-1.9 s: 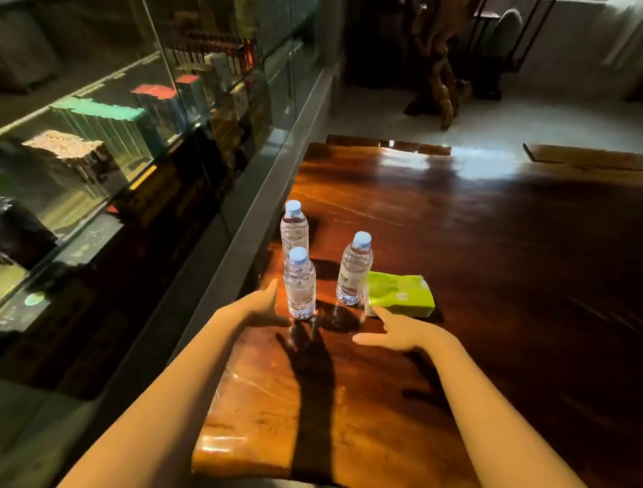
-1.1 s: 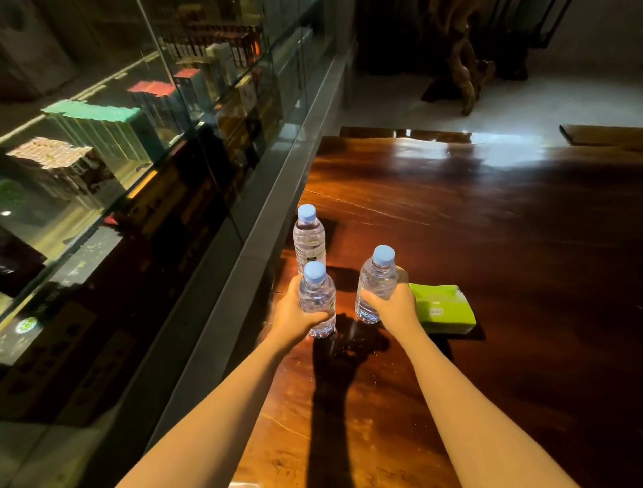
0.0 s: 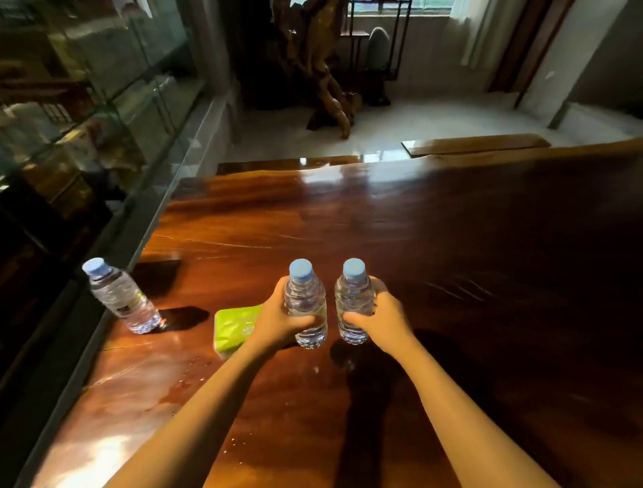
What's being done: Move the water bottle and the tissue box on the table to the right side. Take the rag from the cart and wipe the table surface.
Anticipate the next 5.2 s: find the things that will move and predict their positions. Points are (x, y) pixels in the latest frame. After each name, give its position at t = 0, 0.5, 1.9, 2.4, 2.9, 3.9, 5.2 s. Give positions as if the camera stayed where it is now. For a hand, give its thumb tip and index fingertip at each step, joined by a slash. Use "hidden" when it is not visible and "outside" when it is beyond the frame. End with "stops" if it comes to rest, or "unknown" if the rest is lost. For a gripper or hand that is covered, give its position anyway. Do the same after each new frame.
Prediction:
clear water bottle with blue cap: (305, 303) (388, 285) stops
clear water bottle with blue cap: (355, 300) (427, 290) stops
clear water bottle with blue cap: (123, 297) (123, 297) (123, 297) (125, 296) (141, 296) (345, 328) (396, 349)
green tissue pack: (239, 330) (239, 330) (239, 330) (249, 325) (251, 319) (413, 347) (478, 340)
left hand: (323, 319)/(309, 286) (404, 296)/(389, 268) (210, 339)/(197, 323) (145, 306)/(111, 284) (155, 300)/(127, 281) (368, 345)/(347, 314) (359, 332)/(349, 326)
right hand: (342, 317)/(355, 283) (419, 299)/(433, 274) (248, 364)/(265, 310) (246, 350)/(236, 297) (248, 338)/(237, 302) (403, 365)/(392, 318) (447, 308)/(437, 297)

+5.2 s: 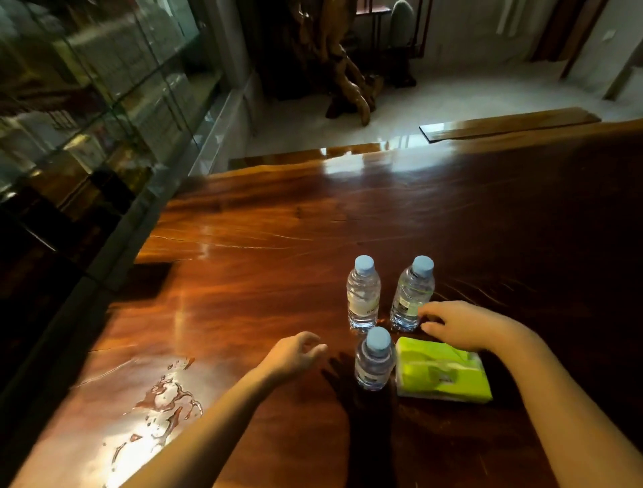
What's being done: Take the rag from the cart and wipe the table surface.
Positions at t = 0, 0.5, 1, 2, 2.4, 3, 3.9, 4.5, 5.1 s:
left hand: (327, 345)/(320, 337) (198, 357)/(182, 333) (104, 418)/(98, 391) outside unknown
right hand: (420, 324)/(414, 310) (237, 317)/(253, 277) (153, 413)/(180, 357) outside unknown

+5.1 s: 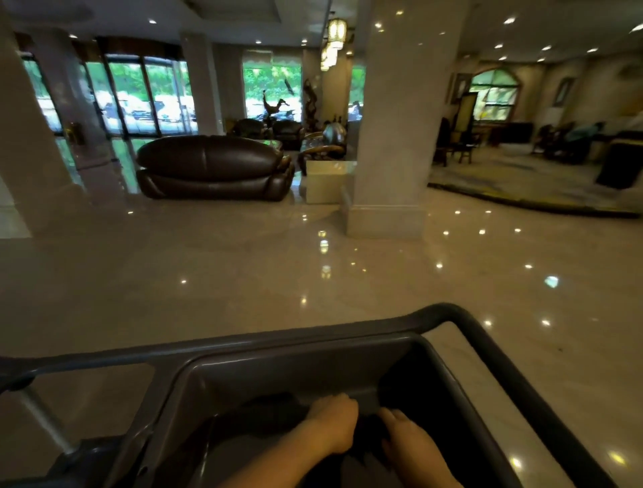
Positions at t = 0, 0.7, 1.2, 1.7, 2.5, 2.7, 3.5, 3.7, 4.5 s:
dark gray rag: (368, 438) outside hidden hidden hidden hidden hidden hidden hidden
left hand: (348, 425)/(348, 412) outside unknown
right hand: (380, 431)/(371, 403) outside unknown

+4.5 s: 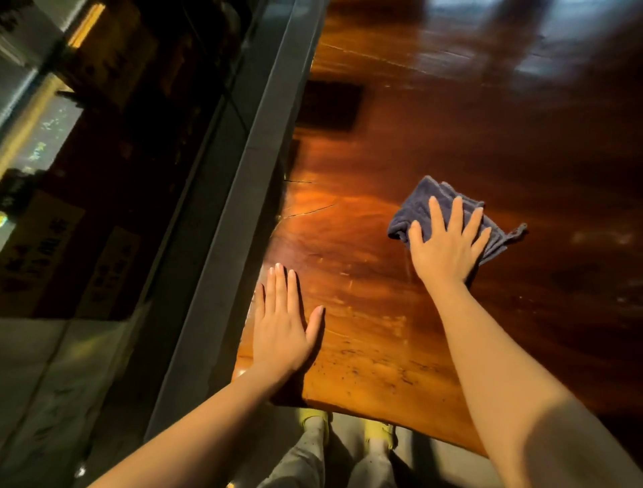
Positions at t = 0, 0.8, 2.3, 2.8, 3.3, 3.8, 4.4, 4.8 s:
dark gray rag: (447, 221) (390, 176) (480, 270) (407, 302) (366, 271) (347, 251) (369, 299) (384, 317)
left hand: (319, 304)/(290, 270) (333, 281)/(303, 248) (331, 285)/(300, 249) (327, 283)/(300, 250) (313, 279)/(298, 247) (309, 296)/(287, 262) (321, 308)/(289, 268) (322, 308)/(290, 268)
right hand: (414, 225)/(436, 202) (354, 174)/(377, 152) (455, 274)/(479, 247) (371, 299)/(406, 274) (327, 271)/(353, 243) (310, 260)/(326, 229) (340, 315)/(350, 279) (359, 334)/(370, 296)

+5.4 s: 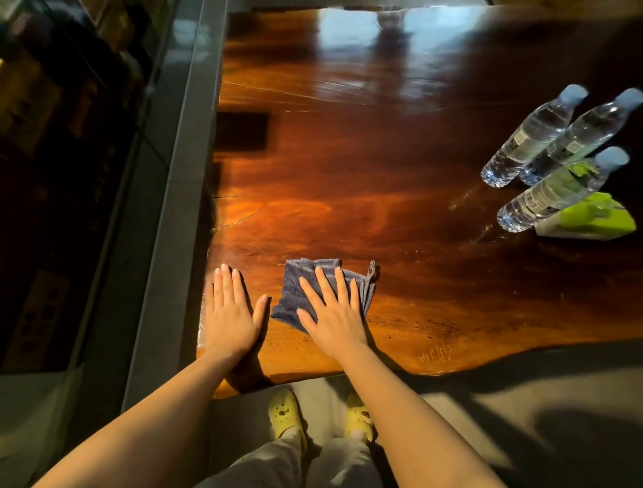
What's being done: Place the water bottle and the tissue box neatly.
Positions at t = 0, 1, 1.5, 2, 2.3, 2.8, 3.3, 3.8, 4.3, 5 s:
clear water bottle with blue cap: (530, 138) (530, 138) (534, 135) (510, 139) (432, 136) (289, 150) (230, 163) (224, 167) (222, 177) (222, 177)
clear water bottle with blue cap: (559, 191) (559, 191) (541, 198) (530, 180) (474, 163) (349, 150) (288, 155) (281, 164) (276, 168) (276, 168)
dark gray rag: (321, 294) (328, 311) stops
left hand: (263, 293)/(232, 270) (477, 203)/(459, 156) (552, 158)/(519, 110) (530, 148)/(515, 113) (450, 145)/(432, 108) (306, 159)/(282, 118) (242, 171)/(216, 132) (234, 175)/(210, 135) (261, 224)/(244, 225) (475, 195)/(459, 168)
right hand: (299, 310)/(304, 276) (529, 212)/(578, 210) (540, 188)/(586, 172) (527, 172)/(560, 156) (467, 158)/(497, 136) (335, 154)/(356, 124) (268, 163)/(285, 133) (260, 170)/(281, 163) (300, 190)/(318, 158) (504, 211)/(512, 179)

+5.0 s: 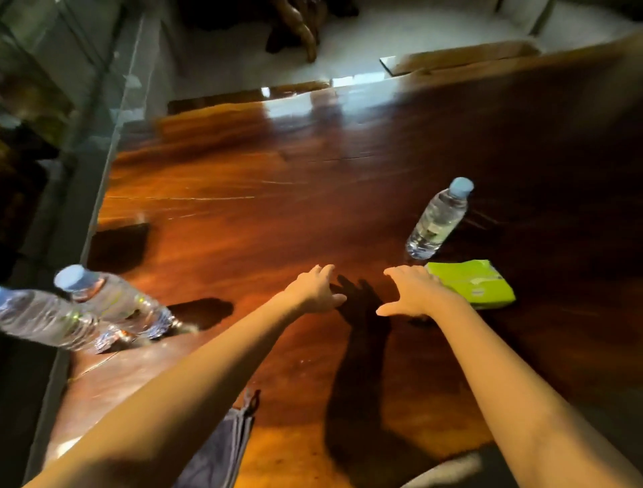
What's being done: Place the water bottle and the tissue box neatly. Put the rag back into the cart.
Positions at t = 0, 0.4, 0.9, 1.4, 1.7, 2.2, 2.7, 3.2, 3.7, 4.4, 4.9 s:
clear water bottle with blue cap: (438, 221) (438, 221) (431, 222) (384, 235) (306, 246) (211, 277) (187, 279) stops
green tissue pack: (472, 284) (472, 284) (448, 291) (428, 281) (364, 275) (278, 286) stops
dark gray rag: (219, 453) (219, 453) (219, 453) (219, 453) (219, 453) (219, 453) (219, 453) (219, 453) (225, 451) (221, 415) (176, 417)
left hand: (345, 295)/(332, 263) (445, 256)/(423, 196) (461, 232)/(441, 194) (409, 240)/(390, 207) (327, 253)/(302, 218) (223, 284)/(192, 251) (197, 286)/(168, 255) (180, 334)/(169, 303) (179, 474)/(190, 395) (158, 452)/(188, 410) (119, 445)/(125, 433)
right hand: (375, 309)/(386, 267) (450, 314)/(457, 248) (457, 307)/(447, 255) (434, 295)/(425, 252) (370, 294)/(358, 250) (280, 304)/(263, 265) (269, 306)/(265, 258) (218, 342)/(220, 287) (172, 458)/(194, 384) (206, 456)/(186, 412) (165, 429)/(159, 422)

